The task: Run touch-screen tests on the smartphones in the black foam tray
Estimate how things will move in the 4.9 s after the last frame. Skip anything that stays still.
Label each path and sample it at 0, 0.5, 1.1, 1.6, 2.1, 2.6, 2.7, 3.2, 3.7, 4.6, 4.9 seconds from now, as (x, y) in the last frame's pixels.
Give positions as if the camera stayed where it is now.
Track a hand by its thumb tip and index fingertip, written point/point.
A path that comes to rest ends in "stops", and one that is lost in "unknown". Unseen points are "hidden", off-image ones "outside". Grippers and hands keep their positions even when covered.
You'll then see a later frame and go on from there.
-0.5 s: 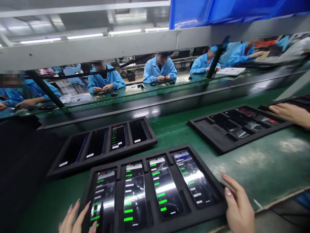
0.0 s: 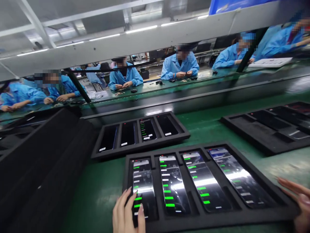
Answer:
left hand: (136, 204)/(136, 193) (143, 195)/(140, 183) (141, 163)/(143, 162) (145, 151)/(141, 160) (149, 154)/(141, 163) (151, 155)/(143, 162) (150, 152)/(145, 159) (141, 157)/(144, 164) (147, 154)/(142, 161) (132, 156)/(149, 165) (133, 157)/(148, 165)

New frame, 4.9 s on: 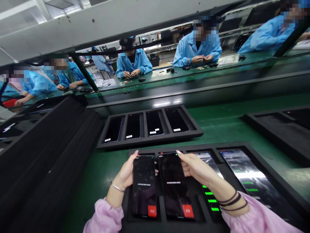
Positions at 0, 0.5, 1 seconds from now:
right hand: (176, 150)/(182, 164) (175, 150)/(177, 165) (178, 148)/(176, 151)

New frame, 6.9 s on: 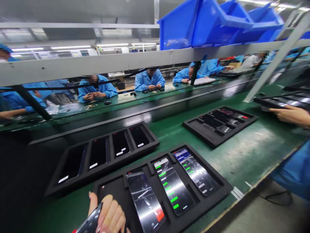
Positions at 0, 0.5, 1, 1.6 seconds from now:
black touchscreen smartphone: (91, 223) (116, 217) (114, 216) (116, 213)
left hand: (96, 193)/(88, 230) (83, 209)/(101, 192) (102, 192)/(109, 187) (109, 193)/(107, 183)

